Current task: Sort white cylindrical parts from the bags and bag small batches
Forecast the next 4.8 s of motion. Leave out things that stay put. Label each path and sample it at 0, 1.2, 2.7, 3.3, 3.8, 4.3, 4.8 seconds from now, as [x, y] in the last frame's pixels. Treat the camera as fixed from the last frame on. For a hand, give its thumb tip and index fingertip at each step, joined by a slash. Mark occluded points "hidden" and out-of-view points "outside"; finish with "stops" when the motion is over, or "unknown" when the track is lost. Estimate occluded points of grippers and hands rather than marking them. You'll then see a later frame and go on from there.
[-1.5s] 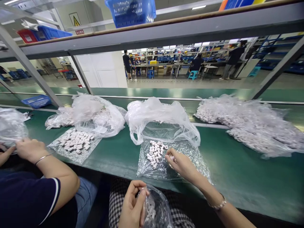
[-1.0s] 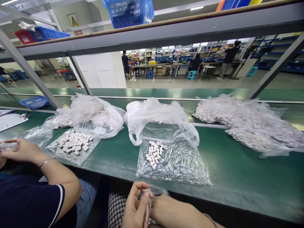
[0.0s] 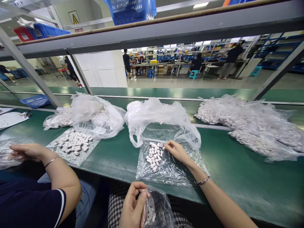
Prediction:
small clear plastic bag: [157, 209] [155, 213] [150, 203] [148, 209] [148, 208] [150, 208] [148, 207]
left hand: [147, 189]/[146, 189] [144, 191]/[145, 191] [144, 194]/[144, 191] [136, 188]/[137, 188] [138, 187]/[138, 188] stops

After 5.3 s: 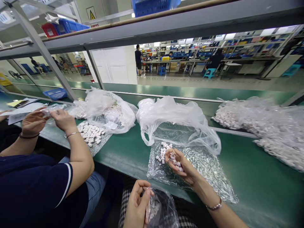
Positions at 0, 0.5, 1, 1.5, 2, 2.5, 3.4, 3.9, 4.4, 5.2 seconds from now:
small clear plastic bag: [161, 209] [161, 208] [160, 198] [163, 211] [163, 208] [163, 207] [164, 206] [163, 208] [161, 195] [162, 202]
handful of white cylindrical parts: [175, 161] [160, 158] hidden hidden hidden hidden hidden hidden hidden hidden
handful of white cylindrical parts: [164, 152] [164, 152] [164, 152] [169, 157] [171, 158] [171, 153] [179, 149] [170, 154] hidden hidden
right hand: [171, 149]/[167, 159] [159, 160]/[159, 163] [151, 216]/[144, 210] [169, 157]/[170, 158] [165, 158]/[167, 161] [165, 153]/[166, 155] [174, 147]/[171, 149] [170, 155]/[168, 152] [152, 213]/[146, 207] [174, 143]/[172, 145]

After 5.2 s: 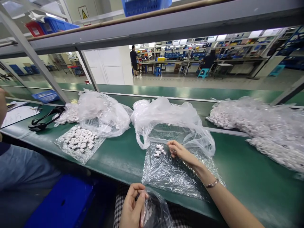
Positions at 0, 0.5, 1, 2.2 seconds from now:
small clear plastic bag: [155, 211] [156, 210] [153, 210] [148, 207]
handful of white cylindrical parts: [161, 149] [162, 148] [171, 145] hidden
left hand: [145, 189]/[145, 190] [146, 190]/[146, 189] [143, 189]/[144, 189] [142, 195]/[141, 193]
right hand: [168, 146]/[167, 147] [167, 144]/[165, 147] [170, 140]/[167, 146] [144, 220]/[141, 215]

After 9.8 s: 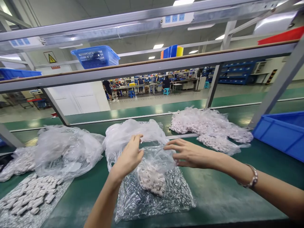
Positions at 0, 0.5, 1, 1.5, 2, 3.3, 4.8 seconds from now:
small clear plastic bag: [153, 171] [155, 161] [131, 164] [140, 170] [131, 170] [145, 175] hidden
left hand: [142, 149]/[144, 139] [132, 138]/[131, 138] [159, 163]/[140, 133] [156, 162]/[153, 151] [150, 151]/[149, 149] [148, 153]/[149, 156] [122, 128]/[124, 124]
right hand: [177, 164]/[178, 162] [158, 119]/[152, 125] [143, 133]/[139, 134] [146, 143]/[140, 144] [145, 150]/[140, 146] [155, 159]/[150, 160] [131, 139]/[131, 139]

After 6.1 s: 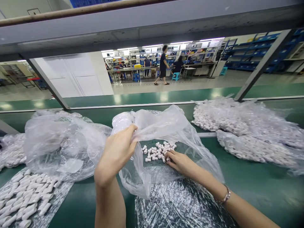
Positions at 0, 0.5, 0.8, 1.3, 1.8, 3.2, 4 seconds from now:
handful of white cylindrical parts: [168, 156] [167, 154] [173, 153] [162, 154] [154, 158] [181, 197] [181, 197]
right hand: [167, 161]/[167, 160] [163, 159]/[165, 156] [170, 146]/[166, 151] [161, 154]/[161, 156] [153, 160]/[153, 158] [173, 166]/[172, 165] [166, 154]/[168, 154]

